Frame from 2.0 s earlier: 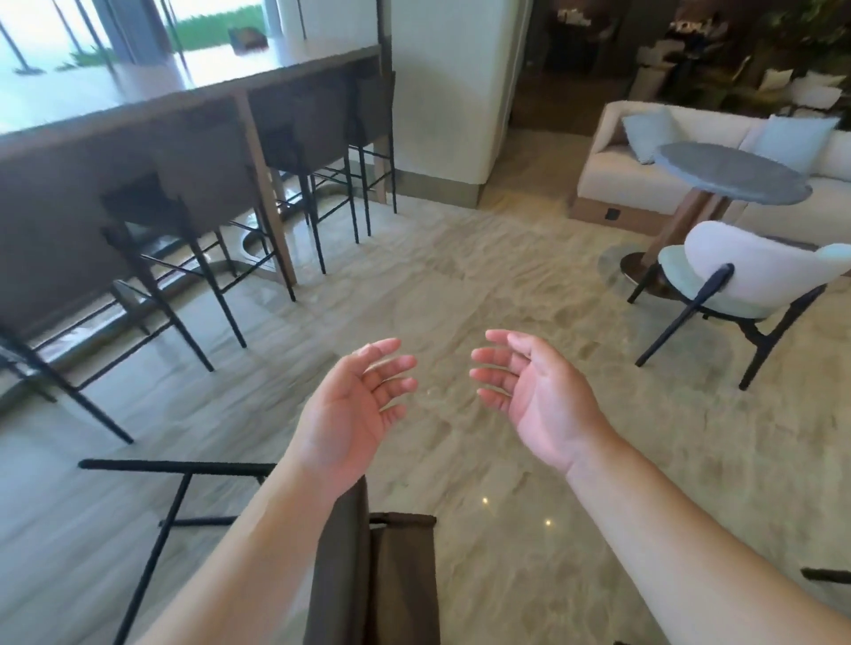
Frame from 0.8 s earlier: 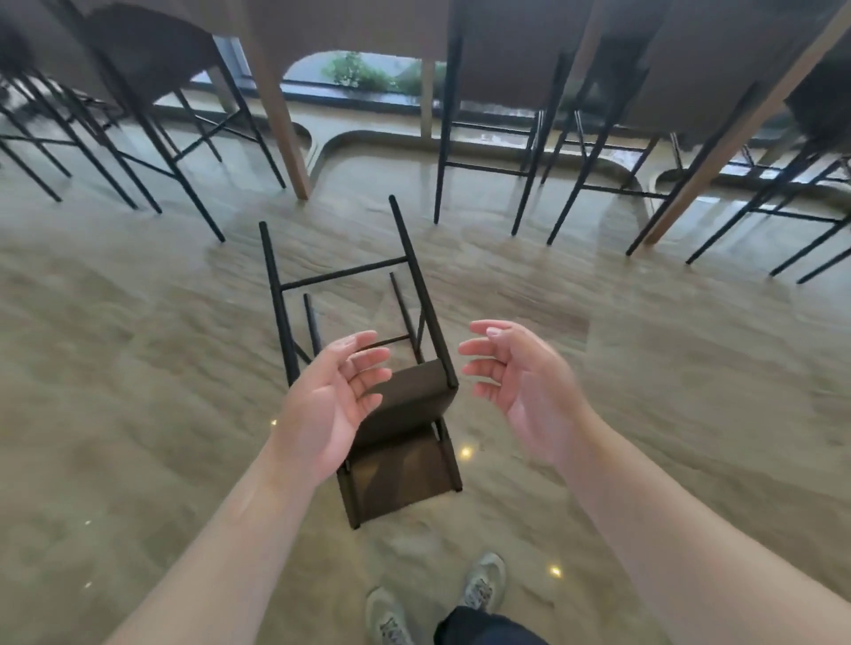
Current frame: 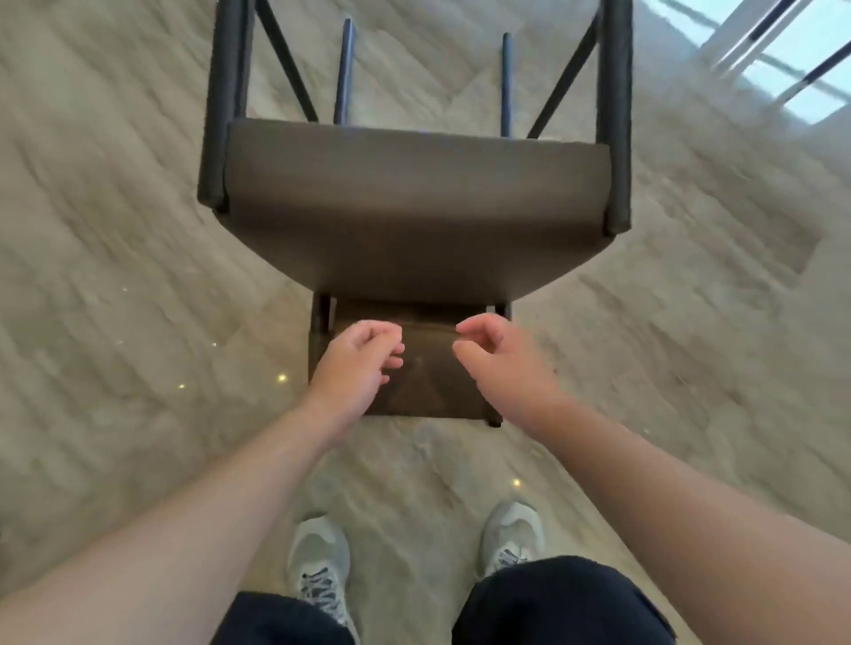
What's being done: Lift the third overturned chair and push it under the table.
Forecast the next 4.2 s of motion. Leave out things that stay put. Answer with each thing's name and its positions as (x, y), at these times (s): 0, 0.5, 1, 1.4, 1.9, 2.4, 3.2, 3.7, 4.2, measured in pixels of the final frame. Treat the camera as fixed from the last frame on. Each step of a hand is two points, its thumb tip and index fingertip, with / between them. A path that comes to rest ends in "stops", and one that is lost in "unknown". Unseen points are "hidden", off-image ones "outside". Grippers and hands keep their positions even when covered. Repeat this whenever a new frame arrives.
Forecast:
brown bar chair with black legs: (415, 213) (410, 266) (408, 264) (409, 260) (420, 206) outside outside hidden outside
left hand: (394, 329)/(403, 332) (408, 412)/(403, 370) (382, 415)/(405, 383) (373, 412)/(400, 376) (346, 397)/(398, 362) (270, 28)/outside unknown
right hand: (455, 337)/(451, 325) (435, 412)/(432, 375) (443, 420)/(423, 383) (438, 415)/(417, 379) (451, 406)/(426, 359) (597, 117)/(554, 8) unknown

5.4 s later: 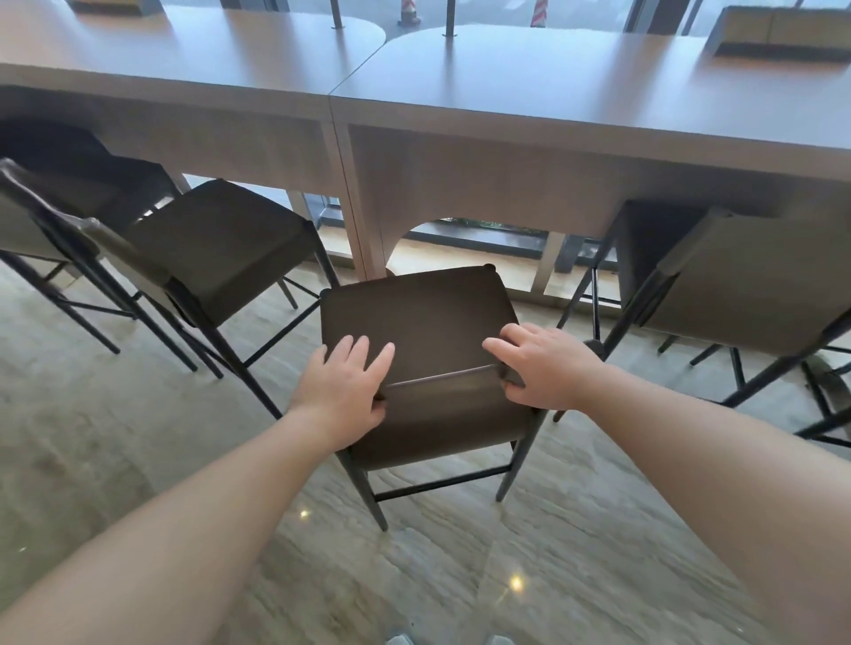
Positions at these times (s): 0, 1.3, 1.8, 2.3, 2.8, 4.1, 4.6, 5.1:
brown bar chair with black legs: (428, 366) (531, 328) (495, 307) (491, 292) (507, 272) (501, 230) (488, 214) (490, 212)
left hand: (386, 397)/(387, 339) (489, 315)/(499, 259) (437, 301)/(443, 250) (444, 285)/(449, 251) (470, 260)/(467, 225) (445, 211)/(457, 172) (442, 194)/(458, 152) (439, 205)/(452, 159)
right hand: (503, 381)/(489, 347) (584, 361)/(585, 324) (522, 344)/(524, 310) (534, 324)/(543, 298) (560, 282)/(569, 254) (522, 250)/(523, 229) (518, 243)/(524, 218) (511, 232)/(521, 203)

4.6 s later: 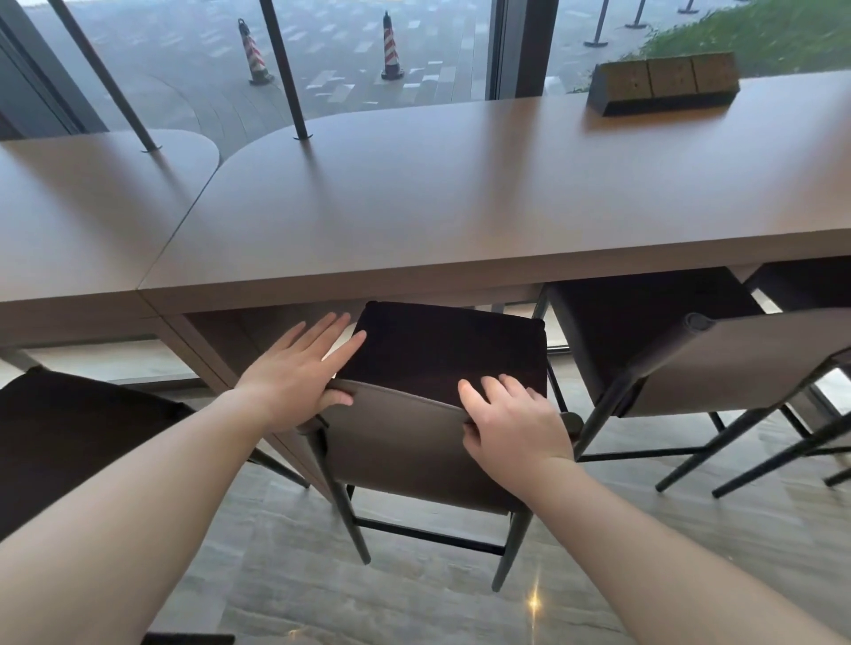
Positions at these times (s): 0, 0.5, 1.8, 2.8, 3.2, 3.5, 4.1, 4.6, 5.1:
brown bar chair with black legs: (425, 406) (427, 405) (484, 385) (471, 366) (477, 362) (473, 362) (472, 362) (477, 364) (484, 367)
brown bar chair with black legs: (698, 356) (698, 356) (698, 356) (698, 356) (698, 356) (716, 351) (718, 347) (740, 338) (766, 335)
left hand: (353, 394)/(359, 327) (352, 410)/(352, 345) (462, 384)/(445, 328) (434, 352)/(425, 306) (545, 366)/(539, 319) (603, 352)/(587, 318) (620, 337)/(590, 326) (624, 341)/(593, 332) (624, 340)/(597, 326)
right hand: (478, 436)/(473, 395) (463, 421)/(464, 374) (551, 376)/(549, 338) (529, 350)/(527, 323) (578, 353)/(568, 333) (658, 340)/(649, 315) (678, 342)/(684, 324) (677, 338)/(684, 320) (679, 335)/(677, 314)

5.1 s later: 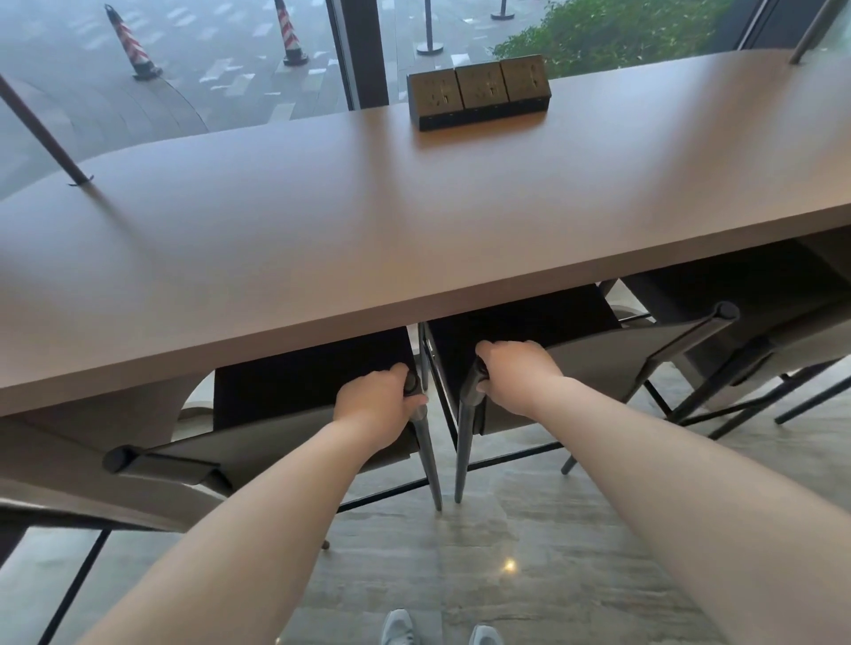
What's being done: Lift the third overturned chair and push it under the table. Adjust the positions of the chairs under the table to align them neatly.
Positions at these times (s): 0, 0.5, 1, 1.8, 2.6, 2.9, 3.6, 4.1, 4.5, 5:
brown bar chair with black legs: (306, 426) outside stops
left hand: (424, 390)/(403, 375) (383, 355)/(385, 349) (130, 442)/(172, 411) unknown
right hand: (479, 376)/(481, 351) (455, 366)/(453, 343) (341, 354)/(325, 357) outside unknown

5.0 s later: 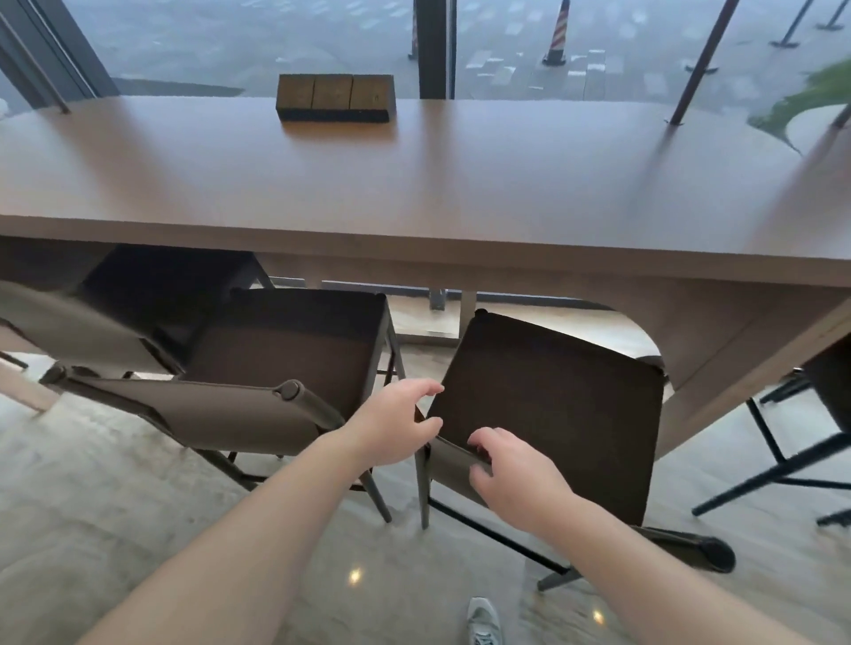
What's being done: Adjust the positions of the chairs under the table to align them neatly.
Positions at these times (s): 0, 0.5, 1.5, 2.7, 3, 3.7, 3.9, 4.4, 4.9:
brown bar chair with black legs: (539, 439) (531, 442) (493, 410) (510, 389) (530, 382) (515, 373) (512, 373) (498, 362) (506, 355)
left hand: (439, 416)/(443, 386) (439, 435)/(422, 430) (415, 434)/(391, 437) (471, 391)/(446, 397) (460, 365)/(464, 342) (447, 356)/(447, 339) (443, 357)/(442, 342) (416, 349)/(413, 336) (443, 347)/(442, 331)
right hand: (473, 462)/(465, 441) (570, 498)/(585, 505) (573, 451)/(574, 449) (593, 414)/(603, 393) (592, 409)/(596, 393) (574, 396)/(571, 378) (571, 392)/(574, 375) (530, 362)/(535, 341) (558, 363)/(564, 345)

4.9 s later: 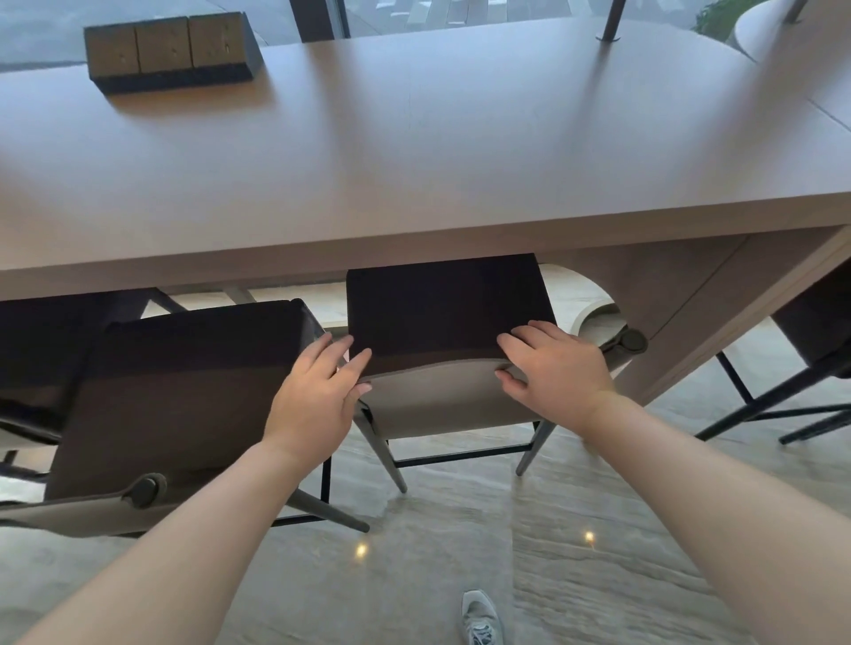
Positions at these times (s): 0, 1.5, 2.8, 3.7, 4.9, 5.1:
brown bar chair with black legs: (449, 359) (452, 358) (474, 345) stops
brown bar chair with black legs: (166, 432) (166, 432) (171, 428) (172, 419) (160, 385) (164, 384)
left hand: (359, 382)/(358, 356) (348, 370)/(325, 318) outside outside outside outside
right hand: (508, 370)/(511, 347) (443, 369)/(444, 330) (161, 466)/(177, 446) (131, 455)/(144, 443) (99, 399)/(102, 372) (104, 393)/(103, 364)

